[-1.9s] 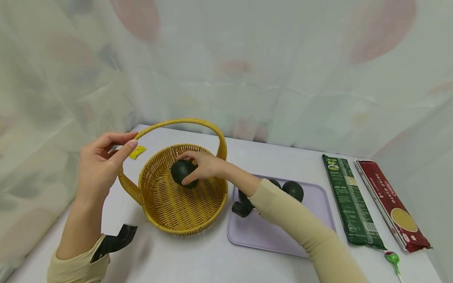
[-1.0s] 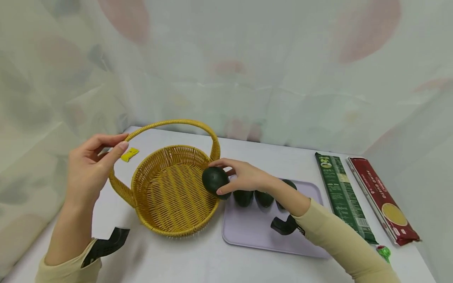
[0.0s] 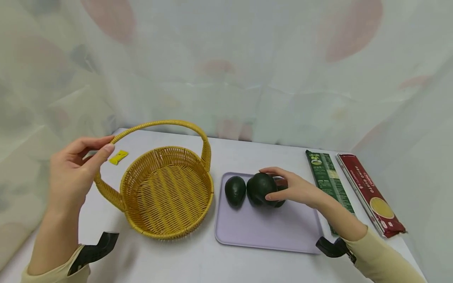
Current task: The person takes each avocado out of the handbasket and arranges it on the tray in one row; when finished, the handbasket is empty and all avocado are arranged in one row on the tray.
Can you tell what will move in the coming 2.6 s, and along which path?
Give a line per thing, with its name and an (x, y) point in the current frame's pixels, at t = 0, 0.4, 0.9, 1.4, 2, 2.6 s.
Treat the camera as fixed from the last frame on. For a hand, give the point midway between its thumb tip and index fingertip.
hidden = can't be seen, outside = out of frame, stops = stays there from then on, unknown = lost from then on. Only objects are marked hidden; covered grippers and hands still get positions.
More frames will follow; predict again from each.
dark green avocado: (263, 188) (280, 190) (294, 192) (300, 191) (301, 195) (299, 196)
right hand: (258, 185) (275, 186) (291, 188) (297, 186) (296, 191) (295, 191)

